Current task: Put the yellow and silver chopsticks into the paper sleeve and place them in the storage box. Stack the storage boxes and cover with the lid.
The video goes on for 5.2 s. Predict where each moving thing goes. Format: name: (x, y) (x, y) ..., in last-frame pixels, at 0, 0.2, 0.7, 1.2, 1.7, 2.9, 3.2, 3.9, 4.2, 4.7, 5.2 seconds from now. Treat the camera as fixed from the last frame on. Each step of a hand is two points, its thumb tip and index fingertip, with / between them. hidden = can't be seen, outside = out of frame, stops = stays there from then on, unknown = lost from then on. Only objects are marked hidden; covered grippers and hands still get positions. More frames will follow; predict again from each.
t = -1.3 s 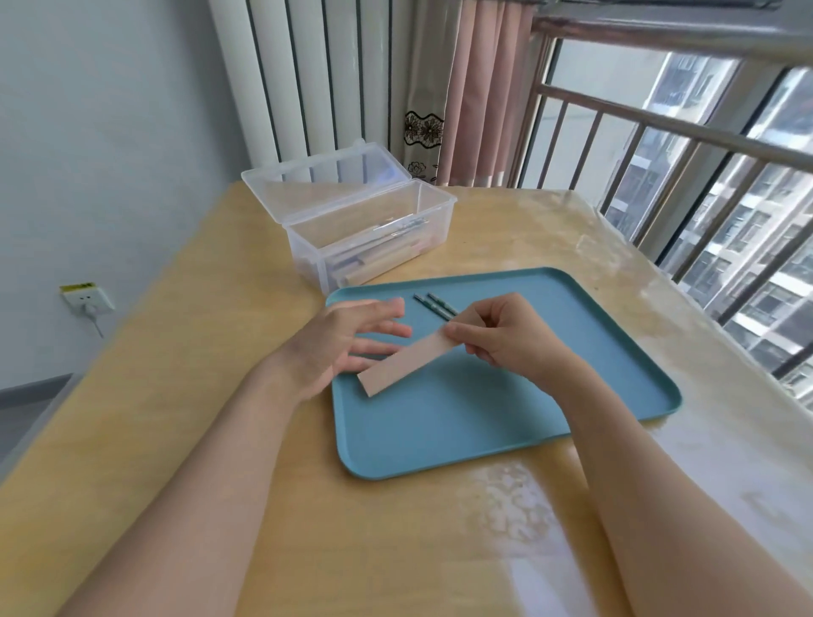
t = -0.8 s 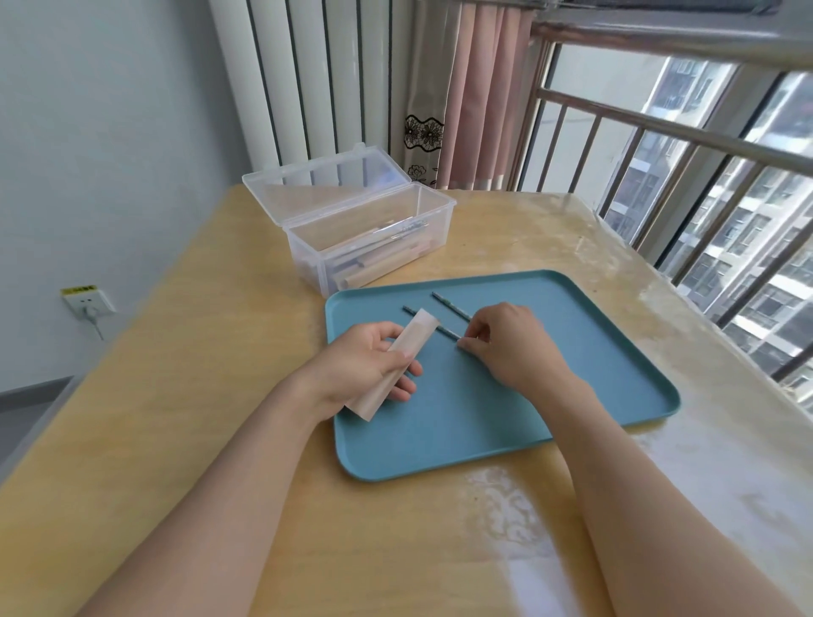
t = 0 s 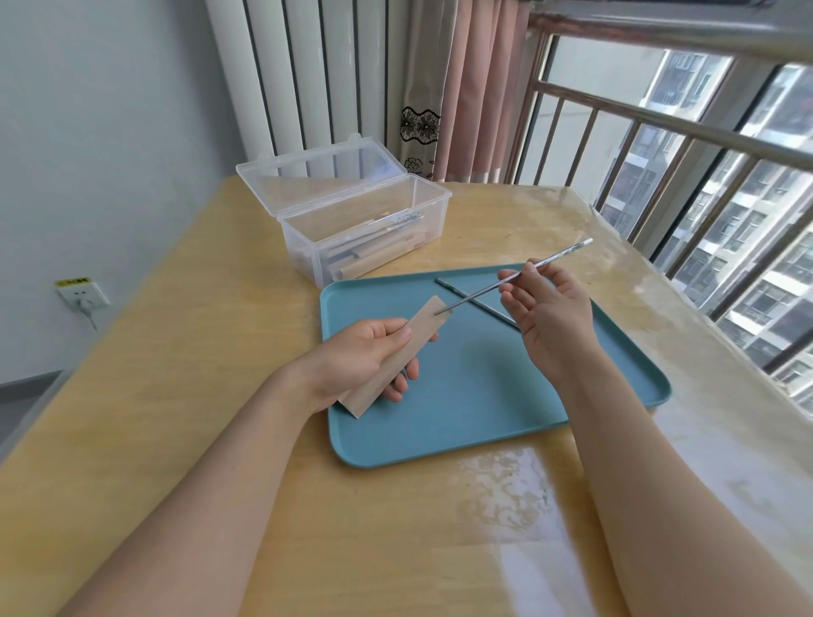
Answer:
brown paper sleeve: (394, 357) (394, 357) (395, 363) (396, 365) (393, 354) (399, 372) (397, 371) (396, 368) (389, 358) (360, 179) (353, 217)
silver metal chopstick: (514, 276) (515, 276) (471, 302) (447, 324) (427, 314) (446, 334) (445, 333) (439, 329) (434, 317) (395, 165) (379, 204)
silver metal chopstick: (488, 309) (488, 309) (488, 309) (488, 309) (488, 309) (522, 272) (504, 280) (453, 312) (434, 312) (394, 161) (379, 202)
clear plastic storage box with hinged lid: (366, 234) (366, 234) (366, 234) (366, 234) (366, 234) (366, 234) (366, 234) (366, 234) (366, 234) (366, 234) (371, 217)
left hand: (411, 326)/(436, 341) (412, 327)/(439, 340) (415, 336)/(433, 358) (415, 335)/(433, 358) (407, 323)/(430, 342) (421, 347)/(434, 344) (421, 346)/(434, 341) (419, 342)/(430, 337) (411, 331)/(423, 325) (285, 185)/(255, 199) (308, 202)/(308, 201)
right hand: (526, 264)/(526, 267) (525, 265)/(526, 267) (474, 291)/(472, 291) (490, 282)/(502, 262) (499, 295)/(511, 279) (524, 264)/(527, 260) (503, 274)/(506, 270) (469, 295)/(503, 251) (481, 276)/(480, 272) (452, 139)/(451, 146) (454, 187)/(446, 192)

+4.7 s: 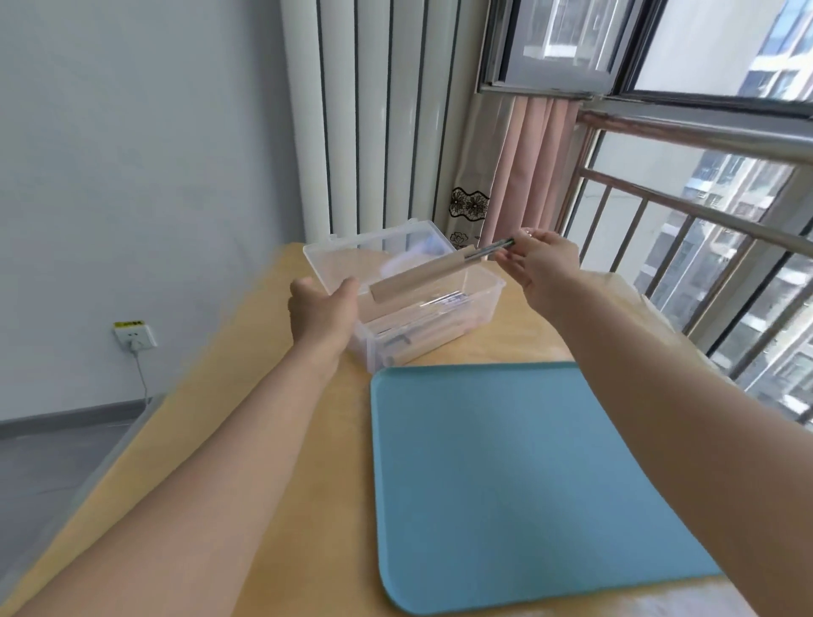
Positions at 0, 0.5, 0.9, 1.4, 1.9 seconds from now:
brown paper sleeve: (423, 274) (409, 304) (471, 393) (499, 443) hidden
silver metal chopstick: (457, 261) (437, 294) hidden hidden hidden
silver metal chopstick: (457, 258) (437, 291) hidden hidden hidden
clear plastic storage box with hinged lid: (423, 314) (427, 304) (496, 399) (533, 460) (521, 449)
left hand: (351, 274)/(319, 282) (368, 288)/(367, 285) (394, 344)/(401, 311) (392, 339)/(448, 370) (475, 461)/(455, 381)
right hand: (513, 238)/(512, 243) (508, 277)/(500, 280) (626, 304)/(604, 352) (728, 350)/(630, 372) (601, 438)/(586, 382)

